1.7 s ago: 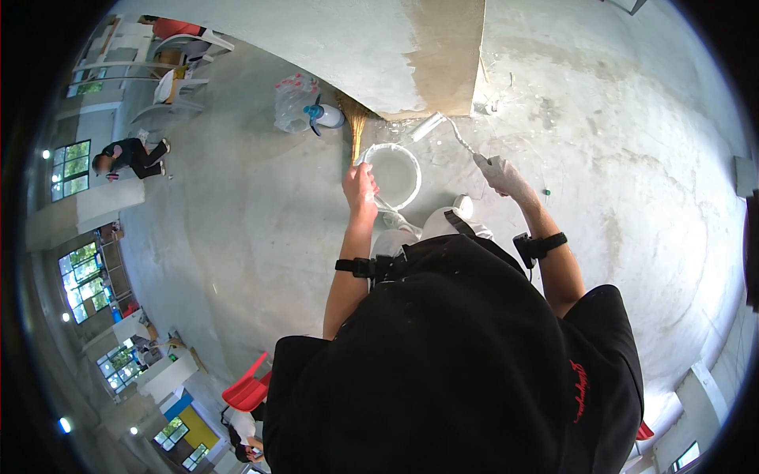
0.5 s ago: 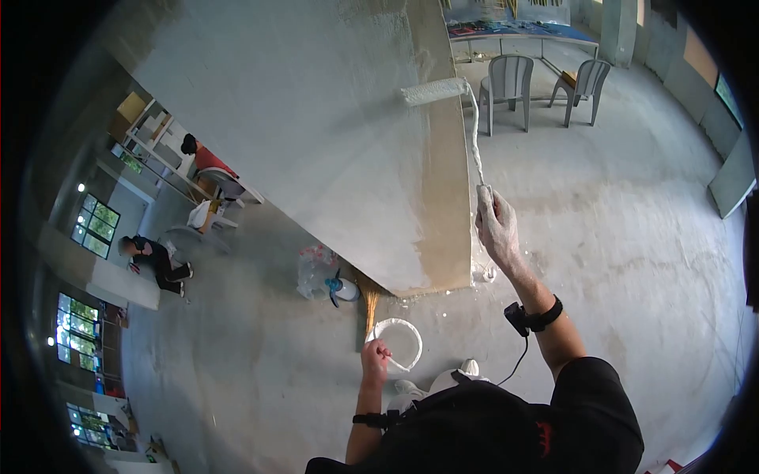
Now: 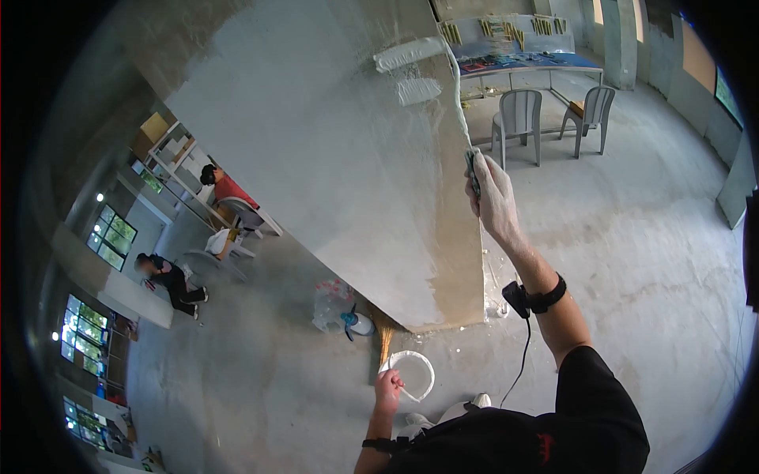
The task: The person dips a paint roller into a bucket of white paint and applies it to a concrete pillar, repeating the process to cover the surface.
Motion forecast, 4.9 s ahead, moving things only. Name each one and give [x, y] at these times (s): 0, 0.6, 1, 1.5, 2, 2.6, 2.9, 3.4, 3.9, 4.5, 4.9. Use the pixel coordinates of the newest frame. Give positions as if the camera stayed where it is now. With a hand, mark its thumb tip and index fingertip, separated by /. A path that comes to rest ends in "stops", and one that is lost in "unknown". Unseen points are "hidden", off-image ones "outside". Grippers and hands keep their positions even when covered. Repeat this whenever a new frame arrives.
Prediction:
paint roller: [457, 83] [453, 111] [466, 185] [466, 152] [417, 27] [438, 89] [451, 166] [410, 25] [430, 99] [418, 69] [389, 17]
white paint bucket: [408, 376] [408, 376] [403, 374] [377, 373] [351, 379] [349, 372] [354, 375] [351, 378] [356, 382] stops
left hand: [394, 371]/[395, 374] [394, 371]/[394, 376] [387, 367]/[386, 373] [364, 365]/[366, 368] [344, 370]/[343, 372] [338, 364]/[338, 367] [342, 364]/[342, 367] [339, 368]/[339, 372] [343, 371]/[343, 373] stops
right hand: [479, 157]/[470, 181] [470, 185]/[465, 203] [477, 246]/[474, 262] [475, 217]/[470, 238] [447, 82]/[444, 118] [454, 150]/[451, 176] [456, 222]/[453, 243] [419, 93]/[428, 120] [435, 169]/[445, 185] [423, 139]/[435, 158] [398, 84]/[409, 111]

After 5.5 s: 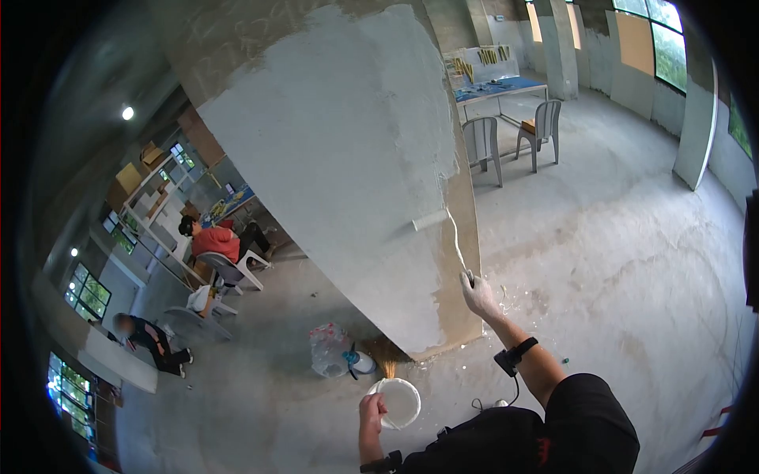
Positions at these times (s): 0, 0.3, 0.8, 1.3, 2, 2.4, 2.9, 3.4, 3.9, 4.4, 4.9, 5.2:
paint roller: [454, 229] [475, 232] [461, 100] [444, 46] [473, 231] [460, 204] [419, 44] [431, 85] [460, 242] [439, 229] [391, 76] [404, 96]
right hand: [463, 275]/[471, 288] [475, 274]/[479, 287] [466, 153]/[471, 174] [451, 87]/[457, 115] [481, 271]/[486, 282] [472, 251]/[475, 260] [423, 93]/[429, 116] [442, 138]/[447, 153] [468, 284]/[473, 296] [459, 268]/[463, 282] [406, 125]/[408, 152] [421, 149]/[421, 174]

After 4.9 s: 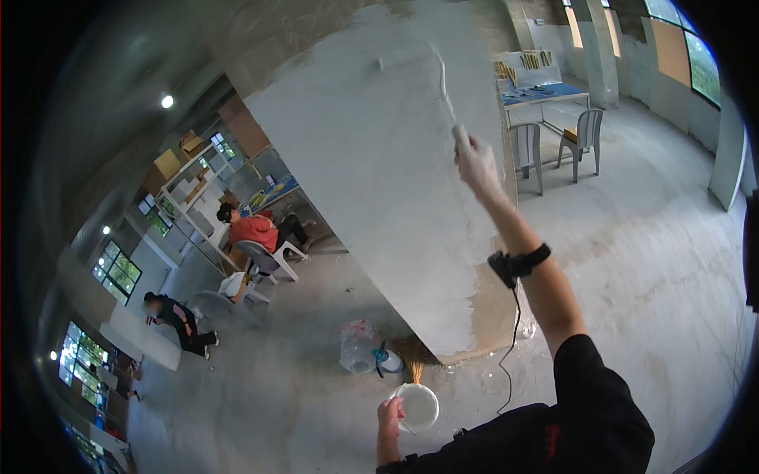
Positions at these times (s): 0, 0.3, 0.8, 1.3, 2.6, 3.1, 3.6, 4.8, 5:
paint roller: [442, 78] [455, 99] [485, 254] [501, 227] [515, 257] [521, 147] [519, 229] [502, 208] [509, 244]
white paint bucket: [414, 406] [408, 410] [411, 410] [413, 415] [422, 409] [423, 412] [420, 411] [420, 421] [420, 421]
left hand: [399, 398]/[400, 405] [396, 402]/[397, 408] [394, 403]/[396, 409] [396, 407]/[398, 411] [404, 400]/[405, 405] [406, 406]/[405, 410] [400, 405]/[401, 408] [394, 413]/[396, 418] [394, 412]/[398, 417]
right hand: [457, 128]/[458, 156] [471, 154]/[470, 178] [491, 293]/[489, 310] [503, 272]/[498, 290] [524, 296]/[523, 313] [528, 197]/[526, 222] [526, 272]/[524, 290] [512, 252]/[511, 273] [519, 285]/[520, 302]

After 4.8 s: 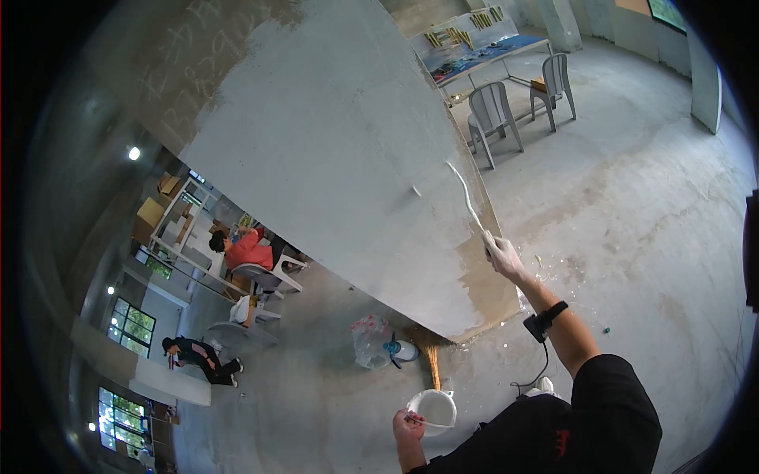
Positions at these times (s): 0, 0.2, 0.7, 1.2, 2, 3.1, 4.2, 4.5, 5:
paint roller: [465, 190] [485, 222] [497, 194] [439, 77] [507, 232] [500, 215] [442, 177] [474, 246] [466, 202]
white paint bucket: [432, 412] [432, 412] [432, 409] [435, 404] [439, 406] [442, 405] [421, 388] [415, 388] [414, 396]
left hand: [405, 409]/[408, 414] [406, 409]/[410, 412] [407, 406]/[409, 411] [411, 399]/[412, 405] [415, 401]/[416, 406] [418, 405]/[420, 409] [411, 381]/[412, 385] [405, 380]/[406, 384] [407, 385]/[408, 391]
right hand: [485, 235]/[489, 255] [502, 263]/[508, 280] [512, 236]/[514, 258] [474, 133]/[482, 162] [523, 269]/[531, 284] [515, 256]/[520, 273] [462, 228]/[469, 250] [490, 279]/[496, 297] [484, 242]/[490, 265]

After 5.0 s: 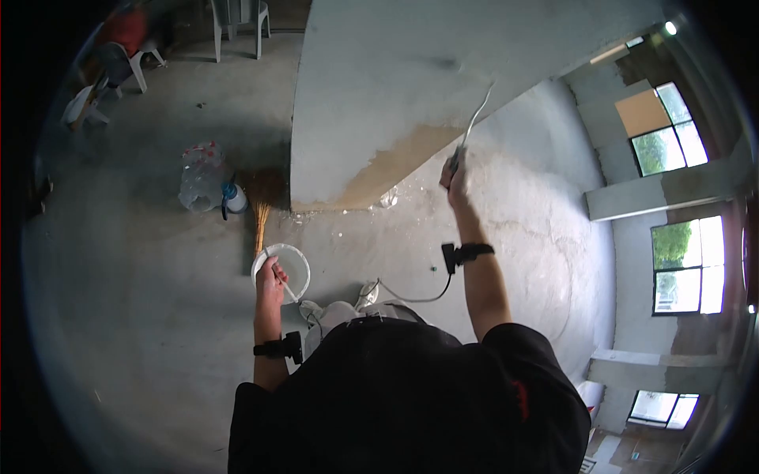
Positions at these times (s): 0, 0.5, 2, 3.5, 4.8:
paint roller: [482, 107] [453, 127] [470, 123] [450, 159] [435, 168]
white paint bucket: [281, 274] [282, 274] [317, 249] [326, 258] [332, 260]
left hand: [274, 256]/[273, 264] [272, 257]/[271, 264] [310, 234]/[308, 243] [314, 240]/[312, 250] [321, 242]/[319, 252]
right hand: [465, 148]/[453, 170] [445, 169]/[434, 187] [459, 176]/[446, 196] [447, 196]/[434, 211] [432, 196]/[425, 215]

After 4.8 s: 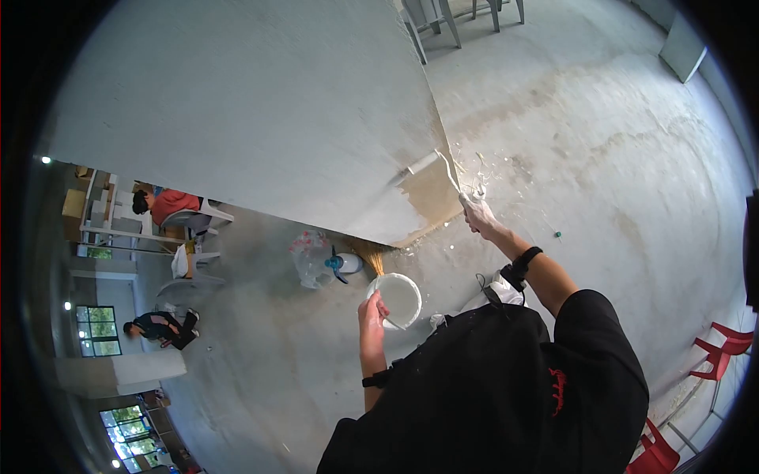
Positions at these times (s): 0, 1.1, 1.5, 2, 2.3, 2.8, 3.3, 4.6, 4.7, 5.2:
paint roller: [447, 166] [430, 153] [438, 172] [427, 153] [426, 164] [459, 173] [445, 121] [391, 269] [389, 271] [396, 269]
white paint bucket: [394, 301] [395, 307] [396, 304] [392, 306] [389, 303] [393, 305] [397, 292] [376, 285] stops
left hand: [377, 292]/[380, 299] [376, 296]/[380, 304] [375, 299]/[379, 307] [373, 298]/[376, 307] [370, 297]/[373, 306] [375, 296]/[378, 302] [379, 285]/[382, 294] [360, 276]/[364, 278] [360, 276]/[364, 276] [365, 271]/[371, 272]
right hand: [462, 194]/[468, 215] [451, 197]/[457, 211] [452, 204]/[459, 221] [446, 193]/[451, 219] [442, 203]/[444, 221] [468, 200]/[469, 216] [475, 171]/[480, 190] [428, 263]/[453, 255] [420, 268]/[435, 258] [425, 270]/[428, 260]

